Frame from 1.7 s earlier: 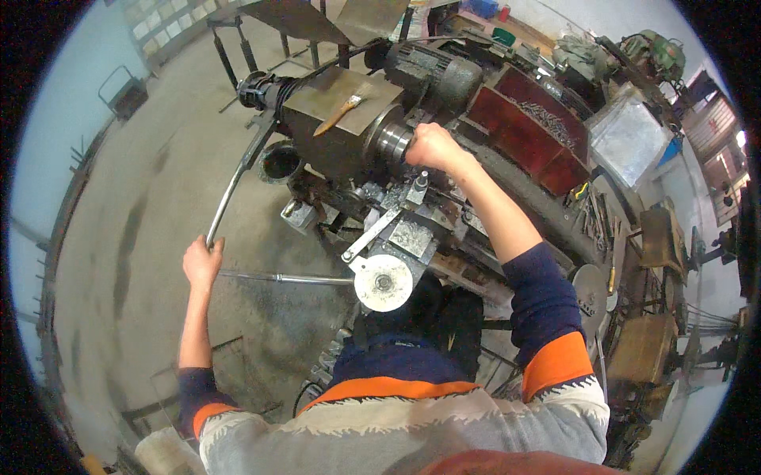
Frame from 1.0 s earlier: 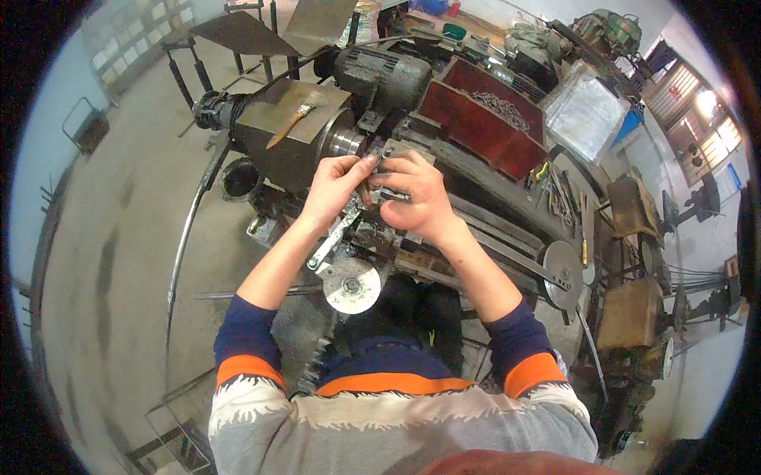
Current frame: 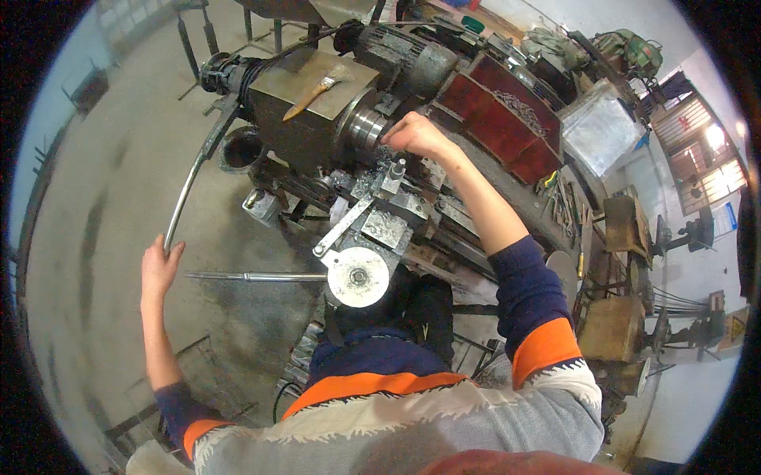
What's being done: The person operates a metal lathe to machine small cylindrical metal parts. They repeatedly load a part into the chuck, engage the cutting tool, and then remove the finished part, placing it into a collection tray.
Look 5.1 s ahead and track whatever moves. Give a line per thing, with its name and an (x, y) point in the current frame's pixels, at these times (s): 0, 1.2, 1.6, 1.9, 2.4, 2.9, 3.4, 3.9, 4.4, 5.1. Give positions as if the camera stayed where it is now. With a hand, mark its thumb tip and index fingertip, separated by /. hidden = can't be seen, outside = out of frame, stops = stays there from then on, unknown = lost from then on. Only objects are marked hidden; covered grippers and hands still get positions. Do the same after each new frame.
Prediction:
long curved collet lever: (190, 184) (156, 167) stops
cross-slide lever with pale disc: (256, 277) (256, 277) (256, 277) (260, 276) (262, 263) (256, 265) (292, 213) (292, 215) (290, 216) (284, 213)
carriage lever with grey disc: hidden hidden (580, 321) (569, 349) (551, 363) (551, 364) (561, 364) (553, 363) (582, 344) (589, 348)
lathe tool carriage: (398, 202) (398, 202) (398, 202) (410, 191) (415, 186) (420, 187) (428, 175) (429, 174) (426, 177) (423, 182)
left hand: (180, 247)/(169, 243) (248, 206)/(245, 196) (206, 238)/(202, 228) (191, 252)/(193, 253) (190, 228)/(188, 227) (184, 233)/(181, 229) (240, 163)/(236, 160) (241, 160)/(238, 156) (246, 163)/(244, 163) (264, 199)/(252, 204)
right hand: (395, 145)/(386, 140) (503, 188)/(496, 171) (572, 325)/(580, 317) (563, 357)/(569, 357) (543, 374)/(548, 374) (547, 369)/(551, 371) (559, 362)/(562, 368) (549, 369)/(552, 375) (577, 341)/(585, 341) (544, 345)/(551, 336)

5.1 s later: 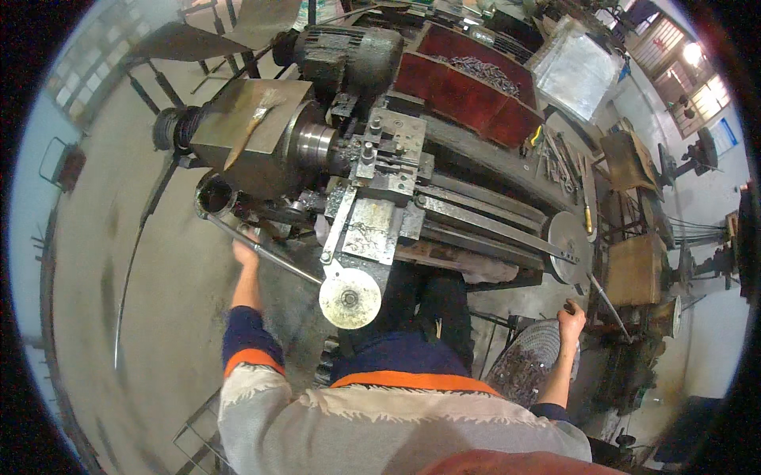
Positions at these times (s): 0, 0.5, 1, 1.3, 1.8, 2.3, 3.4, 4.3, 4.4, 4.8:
long curved collet lever: (139, 232) (139, 232) (155, 226) (172, 233) (174, 247) stops
small switch handle: (247, 233) (232, 242) stops
left hand: (252, 230)/(244, 238) (236, 243)/(227, 237) (154, 281)/(138, 280) (184, 293)/(164, 285) (430, 242)/(441, 223) (447, 243)/(453, 230) (429, 248)/(433, 237) (296, 231)/(292, 217) (289, 228)/(286, 217) (284, 225)/(285, 213)
right hand: (565, 311)/(572, 299) (545, 224)/(547, 203) (341, 162)/(341, 150) (351, 165)/(350, 150) (464, 287)/(442, 248) (469, 284)/(451, 250) (461, 276)/(440, 260) (517, 248)/(516, 230) (539, 284)/(540, 271) (559, 366)/(560, 365)

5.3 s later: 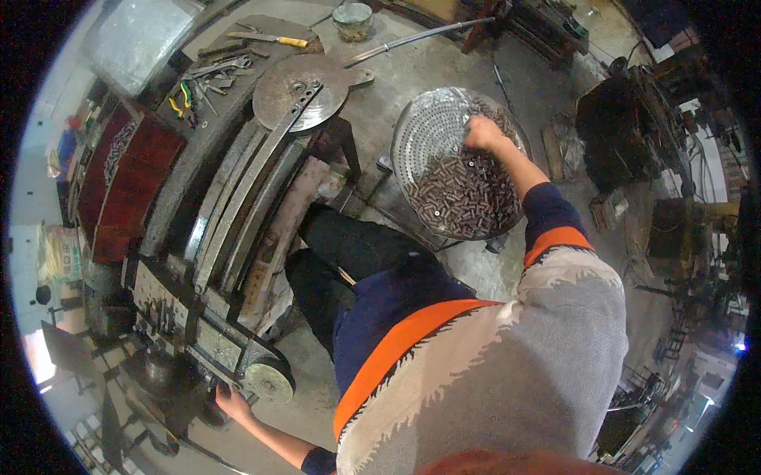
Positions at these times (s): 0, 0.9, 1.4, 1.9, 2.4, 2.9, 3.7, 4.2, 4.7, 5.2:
long curved collet lever: (212, 458) (212, 458) (212, 458) (212, 458) (244, 472) outside outside stops
cross-slide lever with pale disc: (237, 425) (237, 425) (237, 425) (237, 425) (237, 425) (237, 425) (237, 425) (236, 421) (244, 411) (247, 407)
carriage lever with grey disc: (420, 36) (420, 36) (420, 36) (420, 36) (420, 36) (420, 36) (420, 36) (431, 40) (429, 90) (422, 101)
small cylindrical metal part: (467, 123) (239, 224) (207, 336) (165, 353) (164, 343) (164, 334) hidden hidden hidden hidden
left hand: (230, 385)/(222, 378) (205, 340)/(197, 331) (207, 341)/(216, 338) (195, 427)/(187, 422) outside outside (250, 405)/(248, 406) (221, 424)/(227, 422) (218, 411)/(221, 417) (219, 411)/(222, 414)
right hand: (472, 140)/(472, 132) (290, 244)/(256, 224) (233, 321)/(212, 336) (173, 343)/(167, 345) (171, 336)/(168, 336) (171, 329)/(166, 326) (293, 105)/(278, 95) (420, 51)/(420, 42) (433, 94)/(439, 84) (428, 99)/(437, 90)

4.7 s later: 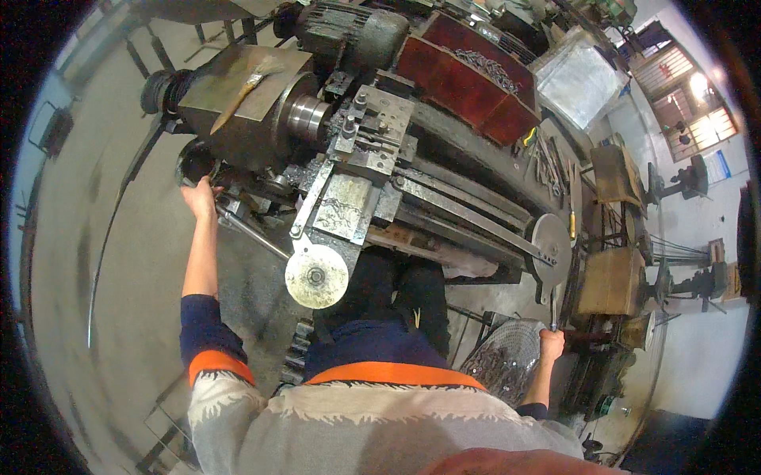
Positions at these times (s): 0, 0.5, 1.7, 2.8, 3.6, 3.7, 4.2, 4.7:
long curved collet lever: (115, 208) (115, 208) (115, 208) (115, 208) (115, 208) (115, 208) (146, 209) (125, 237)
cross-slide lever with pale disc: (246, 229) (246, 230) (216, 277) (222, 286) stops
carriage lever with grey disc: (553, 332) (551, 333) (552, 331) (583, 320) stops
lathe tool carriage: (363, 160) (362, 160) (359, 173) (357, 184) stops
left hand: (206, 174)/(195, 176) (204, 175)/(199, 177) (166, 269)/(161, 268) (202, 213)/(194, 207) (205, 207)/(199, 202) (170, 196)/(165, 191) (153, 257)/(137, 267) (289, 133)/(310, 153)
right hand: (546, 334)/(552, 335) (545, 333)/(549, 335) (546, 336)/(550, 341) (546, 316)/(562, 308) (513, 192)/(514, 171) (451, 150)/(443, 127) (324, 127)/(331, 118) (335, 187)/(321, 151)

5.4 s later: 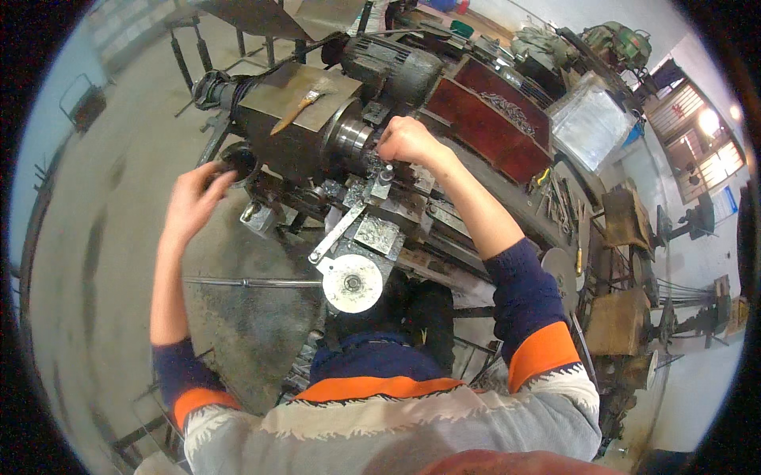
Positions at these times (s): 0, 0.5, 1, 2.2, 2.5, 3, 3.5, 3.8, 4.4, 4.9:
long curved collet lever: (204, 157) (185, 203) (145, 187) (157, 184) stops
cross-slide lever with pale disc: (253, 283) (253, 283) (253, 283) (253, 285) (255, 279) (253, 278) (277, 236) (287, 229) (286, 229) (276, 224)
carriage lever with grey disc: (584, 344) hidden hidden (570, 345) (554, 355) (554, 355) (567, 354) (556, 359) (586, 340) (591, 342)
lathe tool carriage: (392, 208) (392, 208) (392, 208) (391, 203) (394, 200) (394, 198) (398, 187) (402, 183) (401, 183) (397, 187)
left hand: (228, 178)/(225, 173) (165, 258)/(159, 258) (136, 202)/(133, 193) (192, 265)/(193, 267) (188, 252)/(190, 250) (185, 249)/(184, 244) (228, 189)/(223, 183) (238, 179)/(235, 173) (240, 179)/(235, 172) (245, 218)/(235, 214)
right hand: (385, 153)/(385, 147) (375, 152)/(377, 148) (379, 154)/(382, 150) (565, 350)/(570, 349) (547, 364)/(552, 363) (549, 360)/(554, 360) (562, 355)/(566, 361) (552, 363)/(554, 369) (580, 333)/(585, 335) (539, 351)/(548, 345)

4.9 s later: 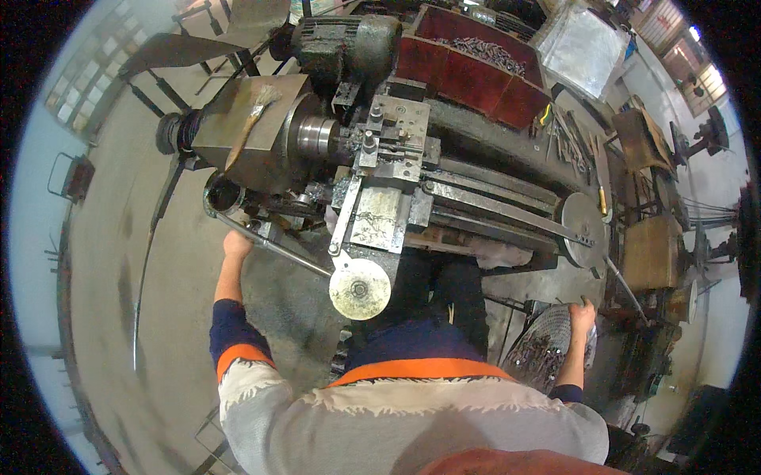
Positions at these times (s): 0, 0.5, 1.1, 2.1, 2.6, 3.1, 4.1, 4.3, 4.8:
long curved collet lever: (151, 237) (151, 237) (157, 239) (189, 243) stops
small cylindrical metal part: hidden hidden hidden (460, 242) (499, 154) hidden hidden hidden hidden
small cylindrical metal part: hidden hidden hidden hidden hidden hidden hidden (563, 295) (446, 222)
left hand: (252, 232)/(242, 232) (256, 238)/(248, 238) (160, 274)/(148, 276) (453, 247)/(463, 235) (360, 228)/(365, 216) (291, 218)/(286, 206) (285, 210)/(286, 201) (327, 199)/(325, 184) (445, 214)/(436, 222)
right hand: (577, 306)/(585, 298) (593, 266)/(600, 255) (350, 154)/(347, 141) (480, 290)/(452, 256) (506, 161)/(499, 143) (509, 251)/(509, 229) (560, 344)/(562, 344) (566, 313)/(561, 301) (470, 254)/(457, 232)

